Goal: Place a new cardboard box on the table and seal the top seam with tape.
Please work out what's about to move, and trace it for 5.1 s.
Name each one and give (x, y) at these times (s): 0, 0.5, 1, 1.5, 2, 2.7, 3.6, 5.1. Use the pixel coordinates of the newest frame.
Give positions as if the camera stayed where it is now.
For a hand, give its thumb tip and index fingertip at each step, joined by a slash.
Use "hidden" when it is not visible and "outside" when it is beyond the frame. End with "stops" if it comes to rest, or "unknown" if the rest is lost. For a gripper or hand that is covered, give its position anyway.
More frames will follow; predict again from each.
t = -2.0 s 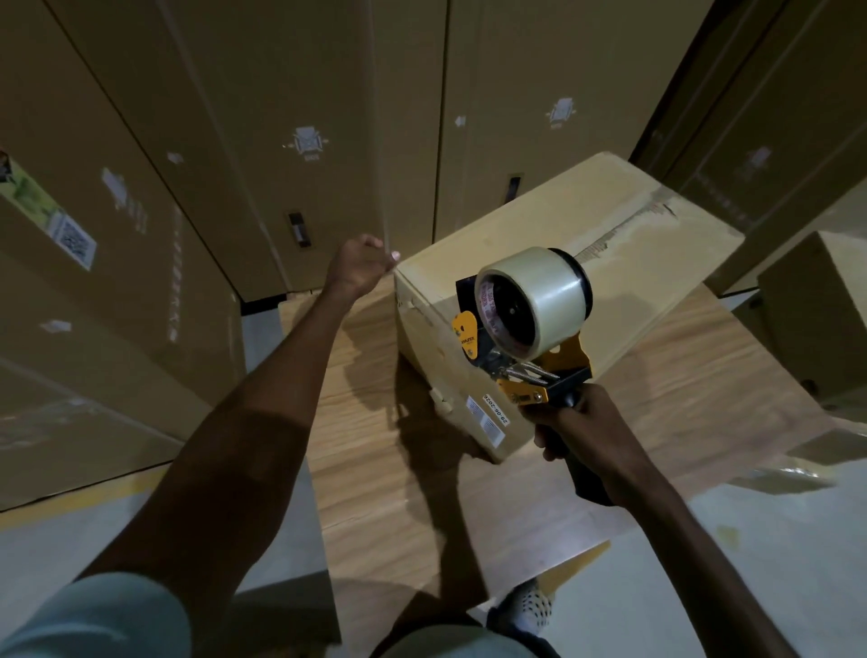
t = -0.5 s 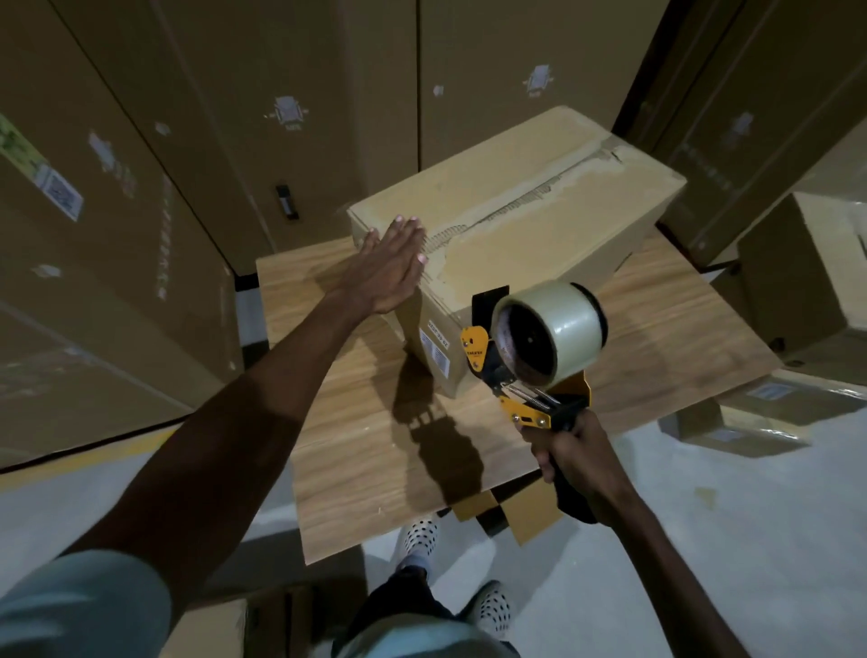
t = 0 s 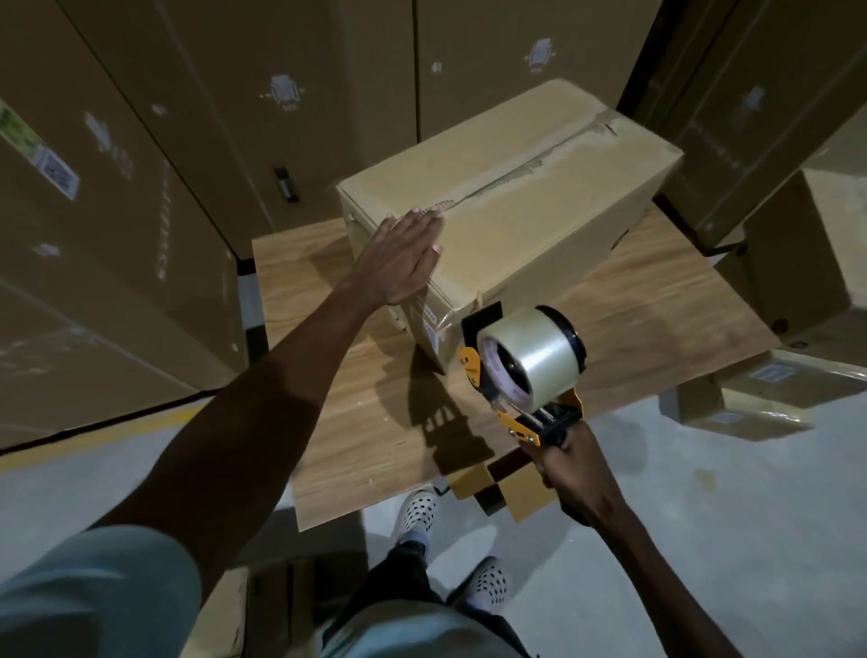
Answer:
yellow and black tape dispenser: (526, 387) (496, 379) (526, 406) (614, 335) (747, 253) (671, 304) stops
cardboard box with barcode label: (508, 210) (510, 206) (508, 203) (499, 208) (539, 203) (571, 198) (525, 200) (513, 196)
left hand: (435, 248)/(435, 219) (439, 250)/(436, 220) (437, 247)/(435, 221) (435, 247)/(436, 222) (488, 251)/(480, 226) (506, 251)/(496, 224) (480, 246)/(477, 219) (464, 253)/(460, 200)
right hand: (516, 436)/(522, 440) (487, 434)/(484, 434) (518, 449)/(520, 449) (577, 366)/(583, 378) (696, 284)/(713, 288) (642, 330)/(642, 338) (539, 283)/(555, 263) (484, 305)/(509, 257)

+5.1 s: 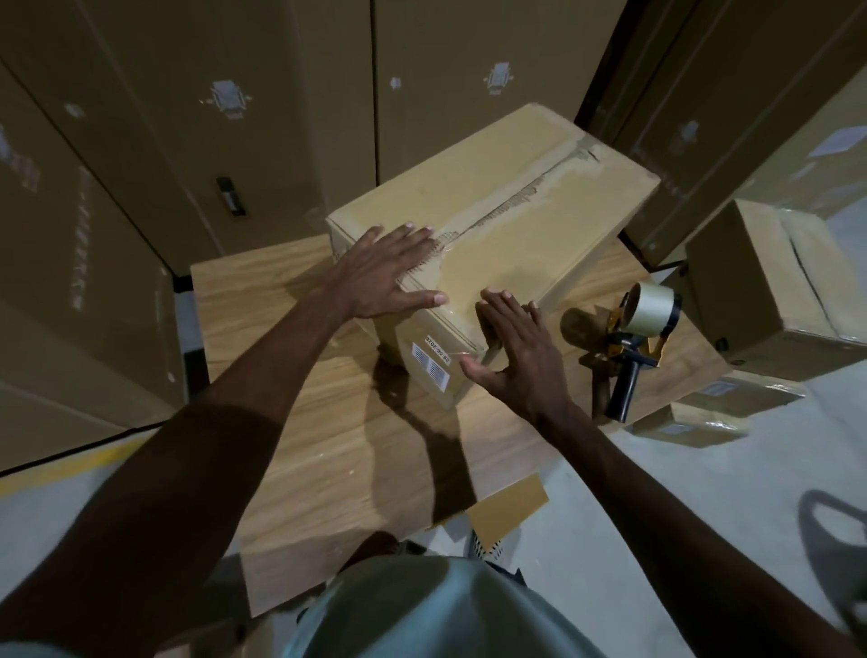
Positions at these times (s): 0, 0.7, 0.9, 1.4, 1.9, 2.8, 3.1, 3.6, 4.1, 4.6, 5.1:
cardboard box with barcode label: (490, 237) (472, 240) (438, 236) (426, 237) (430, 243) (454, 254) (462, 253) (466, 255) (465, 243) (444, 241) (436, 245)
left hand: (440, 298)/(432, 236) (449, 309)/(424, 244) (462, 339)/(405, 262) (425, 347)/(395, 276) (445, 342)/(410, 279) (466, 365)/(461, 297) (481, 364)/(467, 299) (502, 369)/(491, 302) (488, 361)/(495, 297) (460, 362)/(489, 301) (441, 358)/(485, 296)
right hand: (462, 354)/(486, 301) (466, 353)/(487, 294) (489, 354)/(492, 287) (493, 365)/(488, 296) (490, 357)/(491, 291) (516, 351)/(504, 297) (514, 356)/(508, 283) (535, 346)/(527, 278) (525, 328)/(534, 269) (516, 328)/(538, 280) (454, 375)/(509, 298)

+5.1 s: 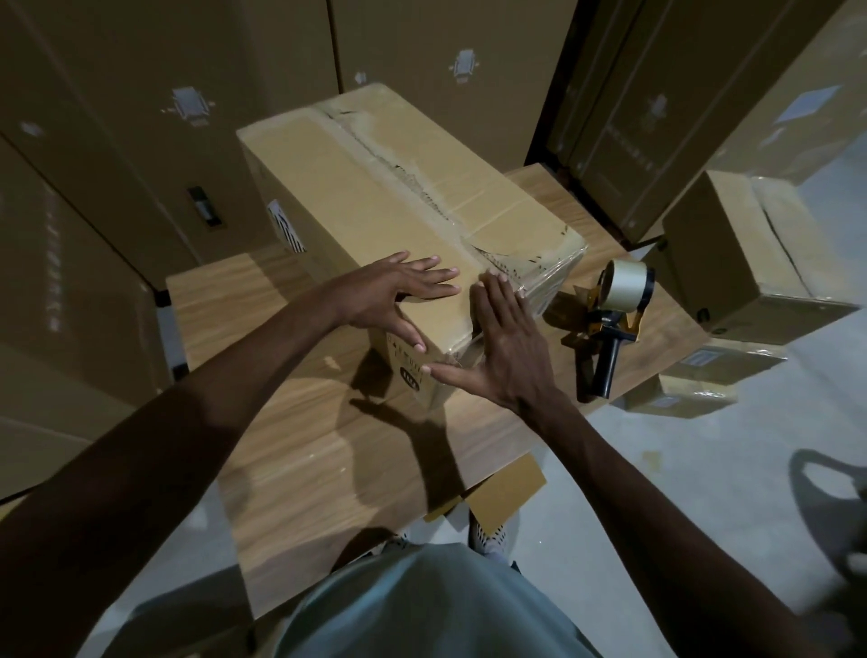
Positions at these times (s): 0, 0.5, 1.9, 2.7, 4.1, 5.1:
cardboard box with barcode label: (404, 237) (415, 234) (438, 233) (450, 220) (427, 236) (425, 224)
left hand: (419, 349)/(458, 284) (424, 347)/(454, 280) (491, 336)/(444, 271) (473, 328)/(432, 286) (371, 139)/(339, 119) (355, 123)/(307, 107)
right hand: (431, 364)/(481, 284) (459, 377)/(474, 286) (511, 308)/(497, 253) (535, 293)/(511, 264) (382, 135)/(385, 110) (396, 106)/(413, 93)

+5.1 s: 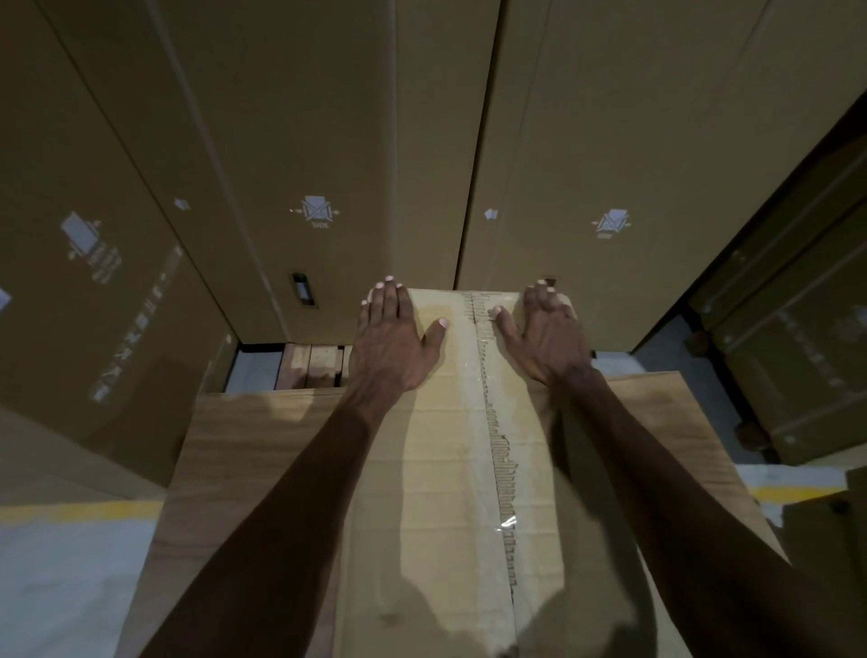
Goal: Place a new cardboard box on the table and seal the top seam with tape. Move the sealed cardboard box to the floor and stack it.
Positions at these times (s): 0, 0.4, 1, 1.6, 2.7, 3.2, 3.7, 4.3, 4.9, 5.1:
cardboard box with barcode label: (488, 468) (490, 486) (488, 526) (491, 543) (510, 610) (505, 612) (485, 648) outside outside outside
left hand: (440, 318)/(394, 282) (433, 317)/(395, 282) (448, 421)/(434, 373) (442, 588)/(425, 507) outside/(441, 633) outside outside unknown
right hand: (498, 309)/(529, 289) (470, 378)/(481, 338) (475, 467)/(486, 412) (485, 564)/(498, 492) outside outside outside unknown

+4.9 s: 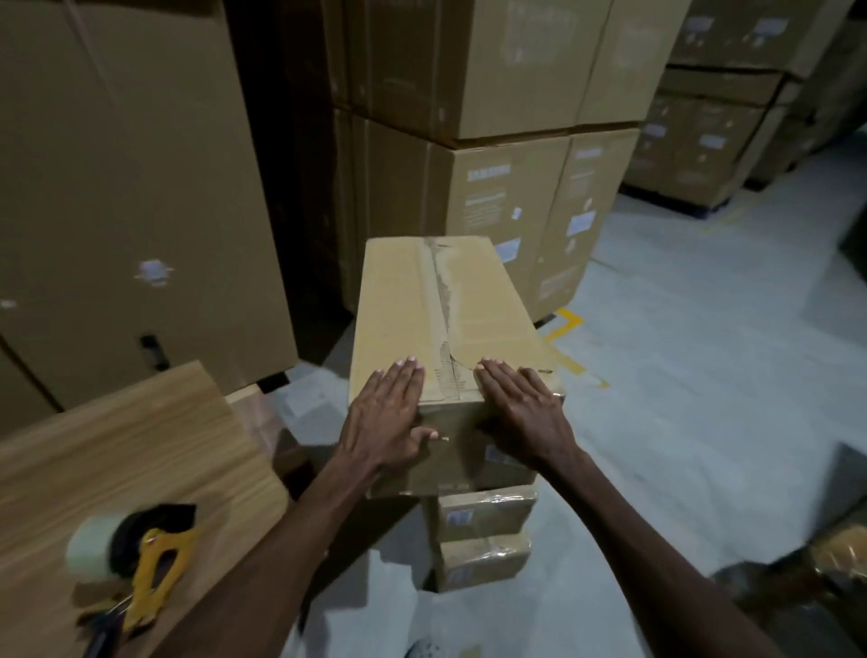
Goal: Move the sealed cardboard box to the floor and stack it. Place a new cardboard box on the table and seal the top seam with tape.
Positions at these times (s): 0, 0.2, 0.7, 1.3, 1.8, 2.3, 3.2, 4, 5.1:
cardboard box with barcode label: (444, 346) (479, 323) (498, 296) (158, 438) stops
left hand: (444, 421)/(419, 354) (474, 391)/(454, 339) (499, 371)/(482, 335) (498, 384)/(470, 354) (457, 588)/(400, 589) outside unknown
right hand: (487, 439)/(488, 376) (508, 410)/(506, 357) (529, 388)/(523, 347) (517, 373)/(517, 346) (468, 564)/(431, 497) outside unknown

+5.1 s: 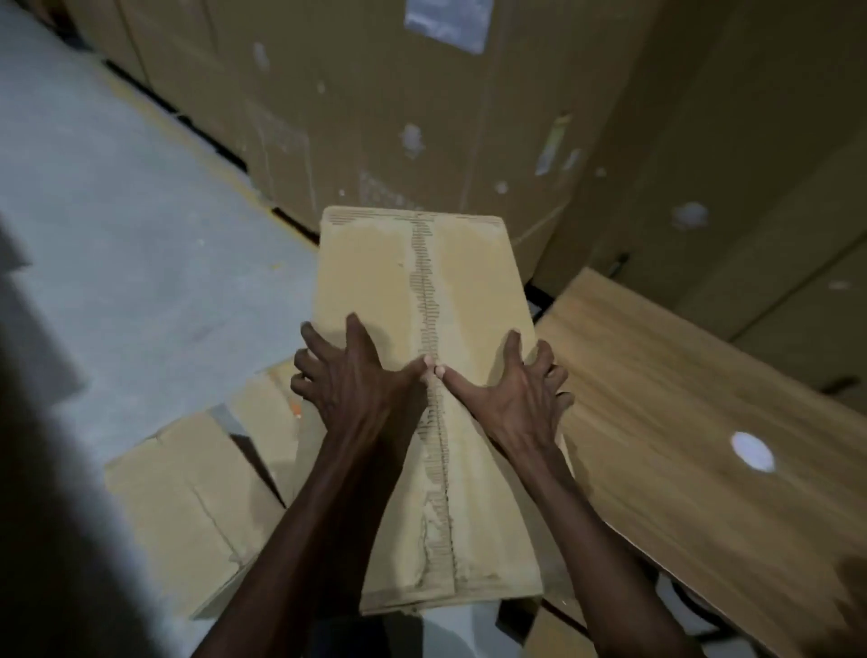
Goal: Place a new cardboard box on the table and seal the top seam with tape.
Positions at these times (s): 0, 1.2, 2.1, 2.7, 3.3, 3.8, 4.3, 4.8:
cardboard box with torn seam: (431, 400) (704, 433) (726, 408) (736, 411) (751, 427) stops
left hand: (432, 358)/(357, 323) (787, 374)/(761, 334) (821, 418)/(796, 372) (822, 417)/(794, 372) outside outside outside outside
right hand: (440, 363)/(518, 331) (813, 390)/outside outside outside outside outside outside outside

